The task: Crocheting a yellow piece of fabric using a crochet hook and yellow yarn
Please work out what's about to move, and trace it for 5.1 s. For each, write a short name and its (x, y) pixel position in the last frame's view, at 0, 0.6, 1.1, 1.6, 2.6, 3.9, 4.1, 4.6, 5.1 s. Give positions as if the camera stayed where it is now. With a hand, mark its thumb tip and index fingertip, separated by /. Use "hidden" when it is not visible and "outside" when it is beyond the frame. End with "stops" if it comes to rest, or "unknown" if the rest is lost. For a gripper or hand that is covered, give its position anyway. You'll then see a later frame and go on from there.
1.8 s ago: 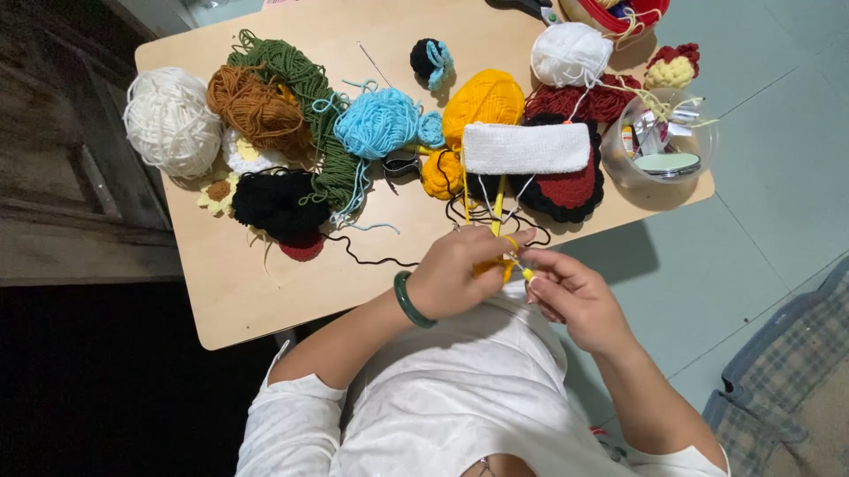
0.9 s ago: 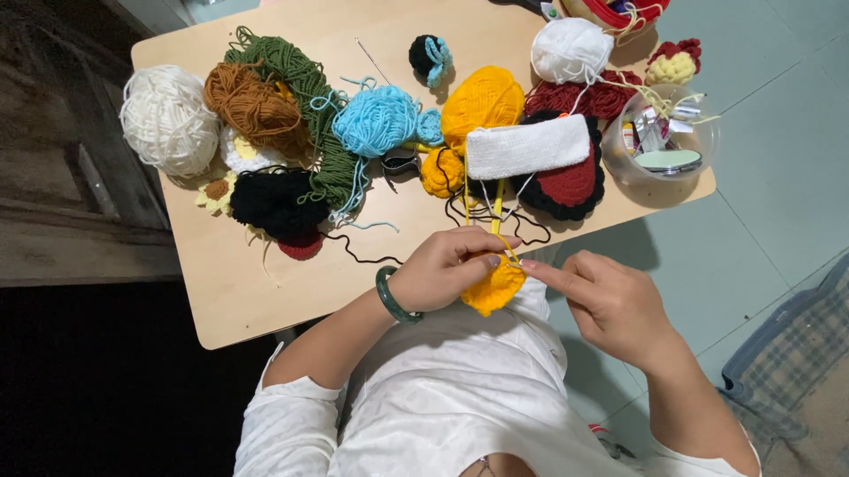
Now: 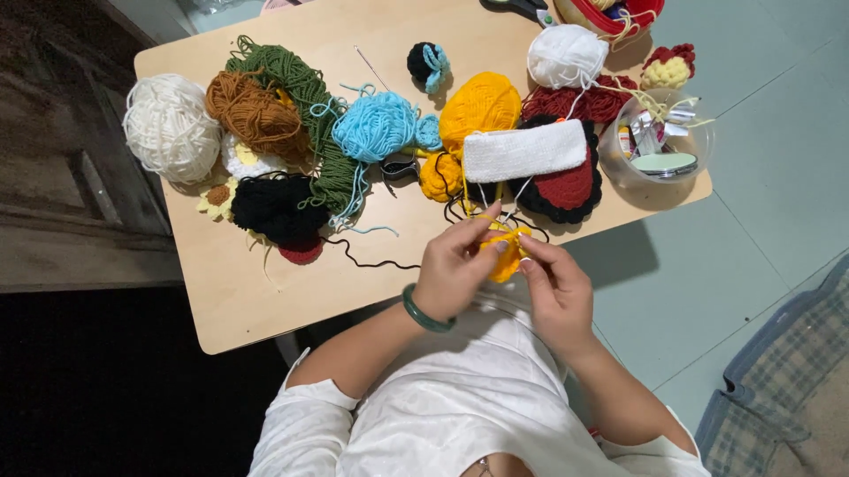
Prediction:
yellow crochet piece: (503, 254) (497, 260) (489, 263) (481, 266) (496, 259) (501, 266) (511, 255) (484, 280) (489, 280)
yellow-handled crochet hook: (523, 254) (514, 251) (534, 263) (528, 254) (524, 257) (530, 271) (534, 259) (514, 252) (546, 270)
left hand: (501, 245)/(496, 211) (488, 243)/(502, 231) (508, 256)/(519, 247) (493, 252)/(500, 218) (513, 254)/(511, 222) (509, 261)/(517, 240) (513, 254)/(524, 241) (494, 260)/(506, 246) (495, 261)/(505, 247)
right hand: (529, 260)/(523, 235) (560, 282)/(522, 253) (543, 269)/(528, 245) (541, 259)/(529, 251) (529, 264)/(517, 229) (539, 279)/(524, 247) (538, 268)/(527, 226) (556, 270)/(514, 252) (559, 275)/(516, 262)

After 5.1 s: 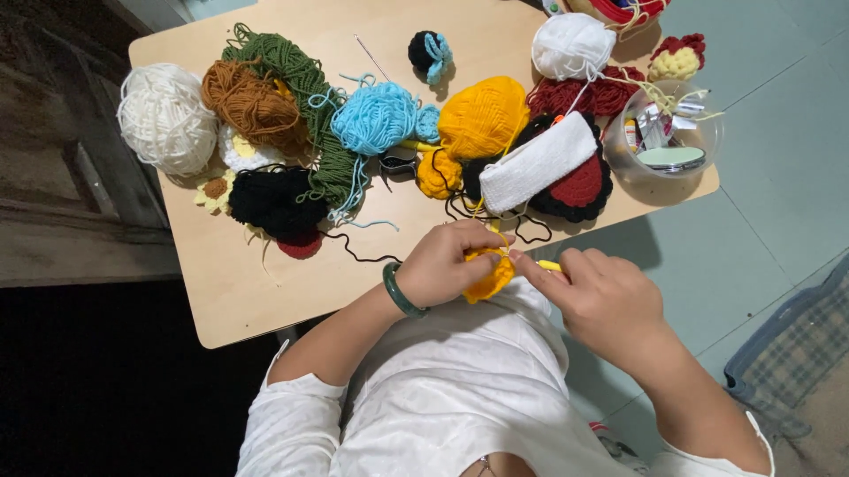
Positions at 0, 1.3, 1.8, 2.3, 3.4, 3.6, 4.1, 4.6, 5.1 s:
yellow crochet piece: (490, 276) (509, 264) (498, 252) (487, 240) (516, 258) (489, 259) (466, 265) (505, 254) (482, 279)
yellow-handled crochet hook: (548, 266) (546, 257) (556, 221) (526, 231) (532, 246) (529, 241) (537, 264) (534, 247) (517, 264)
left hand: (496, 257)/(506, 242) (506, 246)/(517, 229) (532, 210)/(553, 190) (500, 236)/(497, 181) (524, 244)/(532, 230) (505, 245)/(506, 200) (485, 254)/(500, 223) (507, 243)/(512, 223) (493, 261)/(511, 249)
right hand: (561, 272)/(518, 258) (552, 261)/(530, 229) (564, 232)/(547, 190) (533, 237)/(531, 219) (538, 253)/(534, 236) (534, 249)/(536, 237) (547, 270)/(541, 259) (538, 254)/(530, 218) (566, 273)/(517, 260)

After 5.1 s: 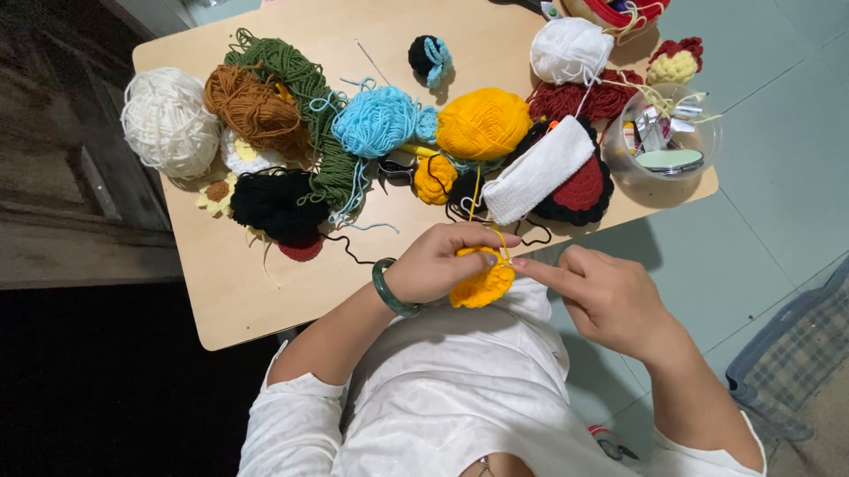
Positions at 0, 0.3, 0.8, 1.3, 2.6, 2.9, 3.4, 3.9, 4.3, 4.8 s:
yellow crochet piece: (483, 280) (495, 263) (503, 255) (494, 241) (476, 263) (485, 270) (514, 261) (485, 269) (492, 273) (499, 279)
yellow-handled crochet hook: (517, 264) (556, 262) (549, 261) (541, 259) (540, 263) (539, 264) (536, 252) (538, 250) (552, 267) (533, 254)
left hand: (494, 261)/(511, 249) (503, 251)/(512, 235) (507, 239)/(507, 193) (509, 244)/(520, 219) (489, 253)/(500, 228) (493, 253)/(514, 235) (530, 252)/(535, 215) (502, 256)/(511, 235) (512, 266)/(519, 251) (512, 264)/(521, 257)
right hand: (566, 273)/(517, 260) (565, 270)/(522, 252) (536, 246)/(525, 224) (555, 268)/(523, 237) (554, 268)/(544, 260) (546, 271)/(538, 247) (542, 259)/(530, 222) (565, 260)/(539, 245) (561, 276)/(545, 250) (554, 262)/(528, 243)

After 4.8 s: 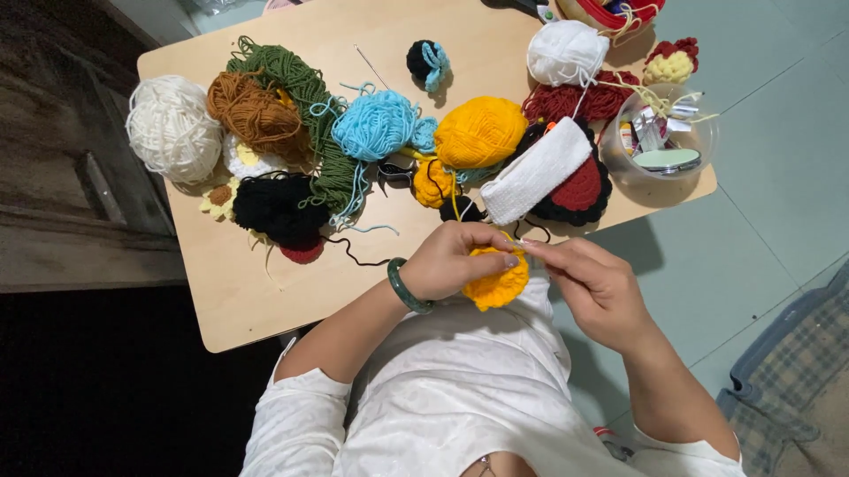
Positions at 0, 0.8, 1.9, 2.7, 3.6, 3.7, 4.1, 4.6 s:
yellow crochet piece: (497, 280) (490, 262) (486, 276) (485, 284) (508, 263) stops
yellow-handled crochet hook: (531, 253) (567, 245) (551, 263) (547, 275) (530, 298) stops
left hand: (511, 264)/(519, 257) (501, 245)/(506, 239) (499, 254)/(500, 257) (500, 265)/(507, 264) (505, 230)/(514, 235) (506, 229)/(512, 236) (503, 227)/(510, 223) (499, 231)/(504, 224)
right hand: (552, 261)/(526, 243) (583, 249)/(568, 237) (558, 265)/(548, 255) (551, 275)/(542, 266) (531, 268)/(523, 254) (528, 266)/(524, 254) (527, 264)/(524, 250) (521, 265)/(517, 254)

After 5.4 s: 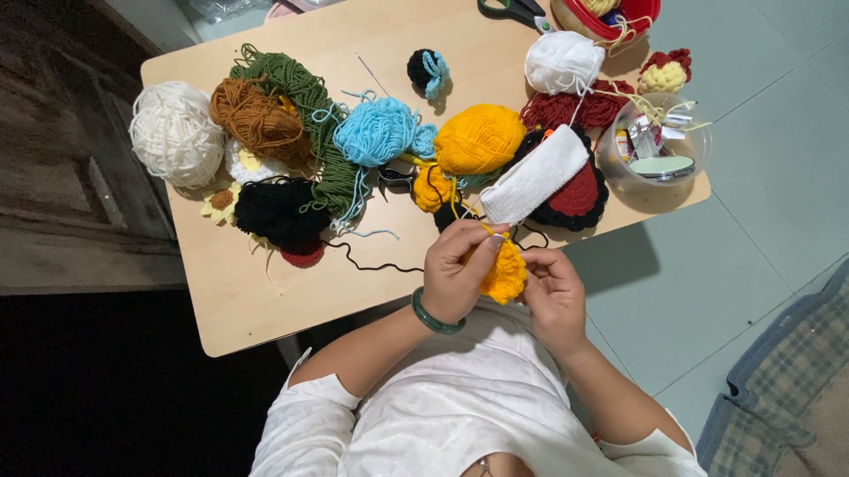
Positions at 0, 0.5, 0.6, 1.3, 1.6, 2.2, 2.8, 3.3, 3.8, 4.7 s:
yellow crochet piece: (504, 270) (503, 272) (503, 273) (505, 275) (506, 274) (505, 276) (507, 281) (493, 288) (474, 288) (492, 267)
left hand: (495, 236)/(503, 232) (494, 241)/(500, 234) (496, 244)/(503, 233) (499, 245)/(505, 235) (496, 243)/(501, 238) (499, 248)/(507, 241) (510, 250)/(522, 234) (511, 279)/(514, 232) (494, 284)/(510, 240) (501, 265)/(515, 245)
right hand: (522, 271)/(519, 258) (522, 273)/(517, 259) (520, 274)/(517, 262) (528, 272)/(522, 260) (522, 276)/(520, 262) (525, 275)/(520, 262) (528, 276)/(524, 262) (530, 277)/(529, 264) (532, 279)/(533, 270) (522, 279)/(504, 247)

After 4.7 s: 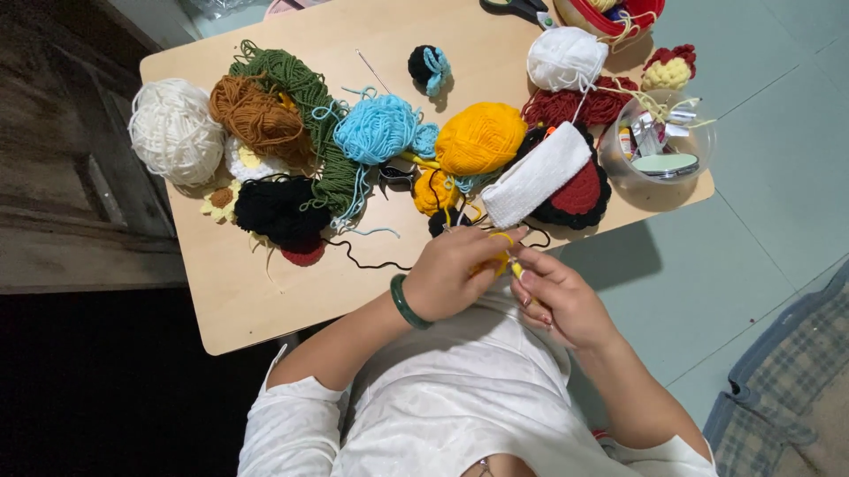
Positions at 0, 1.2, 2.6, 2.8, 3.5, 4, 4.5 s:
yellow crochet piece: (494, 265) (469, 282) (496, 283) (499, 282) (489, 284) (498, 282) (492, 287)
yellow-handled crochet hook: (517, 270) (528, 270) (539, 274) (543, 276) (515, 273) (515, 267) (513, 266)
left hand: (503, 263)/(518, 243) (492, 267)/(517, 238) (502, 263)/(511, 225) (502, 273)/(513, 223) (493, 273)/(507, 233) (501, 274)/(506, 228) (486, 264)/(506, 225)
right hand: (524, 277)/(506, 245) (555, 277)/(536, 267) (546, 279)/(533, 254) (550, 283)/(532, 260) (565, 286)/(524, 272) stops

